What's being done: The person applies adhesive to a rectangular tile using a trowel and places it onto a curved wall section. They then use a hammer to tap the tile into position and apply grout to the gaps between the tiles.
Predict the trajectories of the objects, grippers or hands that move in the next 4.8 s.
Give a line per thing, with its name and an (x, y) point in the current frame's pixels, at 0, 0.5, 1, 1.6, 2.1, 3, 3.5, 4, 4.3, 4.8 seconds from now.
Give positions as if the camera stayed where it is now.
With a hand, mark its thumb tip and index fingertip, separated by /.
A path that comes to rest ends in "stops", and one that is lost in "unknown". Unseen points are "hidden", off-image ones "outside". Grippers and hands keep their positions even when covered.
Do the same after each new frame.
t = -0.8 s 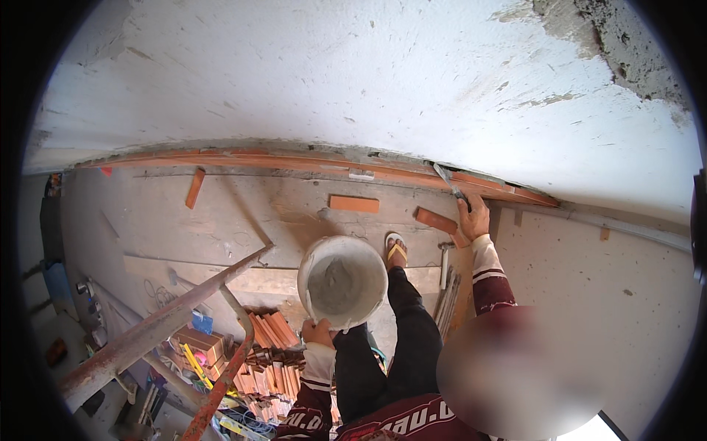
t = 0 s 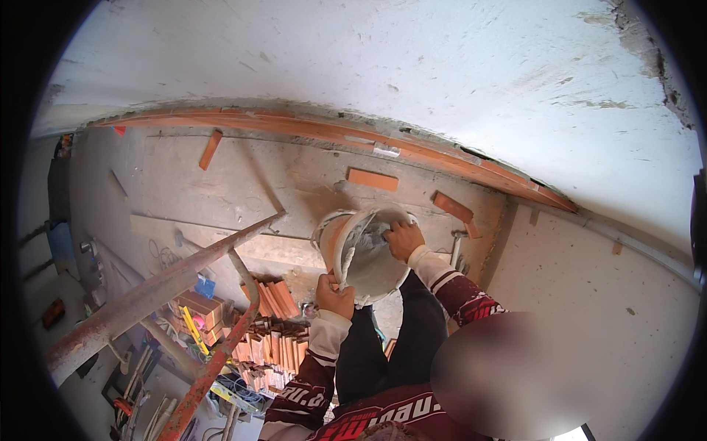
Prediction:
white mortar bucket: (370, 256) (368, 254) (365, 240) (347, 209) (344, 261) (343, 264) (346, 276) (348, 271) stops
small metal trowel: (379, 234) (366, 251) (367, 238) (371, 161) (371, 134) (360, 138) (348, 137) (390, 144) (407, 147) (384, 148)
left hand: (348, 285)/(339, 281) (342, 286)/(333, 282) (340, 273)/(332, 271) (329, 252)/(324, 251) (328, 299)/(323, 296) (327, 307)/(322, 301) (329, 313)/(323, 310) (329, 310)/(323, 305) stops
right hand: (392, 242)/(391, 237) (381, 255)/(376, 248) (385, 245)/(380, 233) (387, 174)/(385, 161) (377, 140)/(378, 135) (373, 154)/(375, 144) (356, 152)/(360, 141) (400, 160)/(404, 152) (418, 162)/(421, 154) (395, 167)/(400, 157)

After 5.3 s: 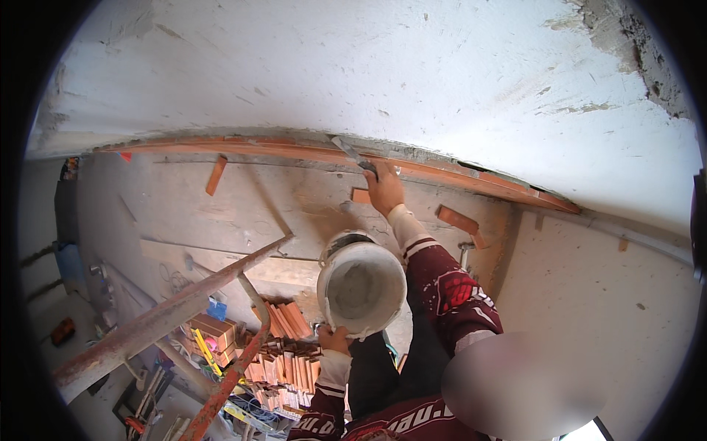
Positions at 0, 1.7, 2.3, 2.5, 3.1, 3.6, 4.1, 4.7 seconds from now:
white mortar bucket: (361, 289) (366, 286) (365, 285) (367, 283) (377, 284) (374, 278) (388, 267) (397, 270)
small metal trowel: (356, 157) (407, 164) (470, 179) (434, 177) (428, 172) (482, 181) (406, 252) (388, 261)
left hand: (345, 328)/(337, 324) (347, 325)/(341, 320) (346, 322)/(338, 319) (347, 319)/(339, 316) (355, 318)/(349, 314) (353, 313)/(346, 310) (361, 298)/(353, 296) (366, 299)/(360, 293)
right hand: (368, 172)/(372, 161) (420, 178)/(423, 168) (480, 196)/(483, 186) (448, 195)/(452, 183) (441, 191)/(445, 180) (495, 196)/(498, 186) (424, 256)/(424, 252) (399, 268)/(396, 258)

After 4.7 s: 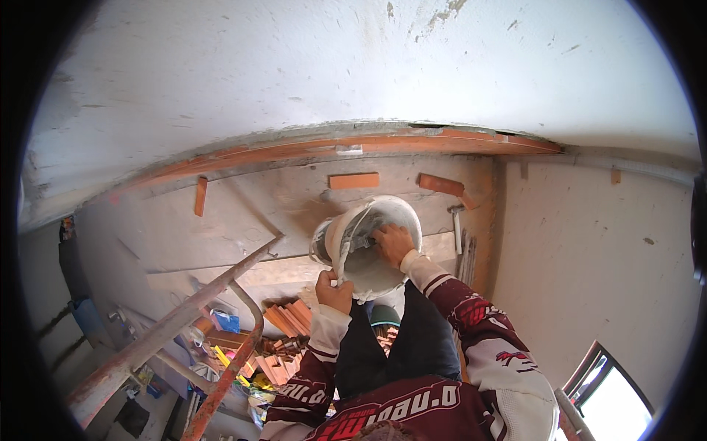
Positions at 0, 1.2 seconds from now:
white mortar bucket: (373, 247) (407, 206)
small metal trowel: (367, 239) (430, 186)
left hand: (348, 281)/(341, 277) (386, 247)/(379, 243)
right hand: (380, 244)/(374, 235) (449, 198)/(447, 185)

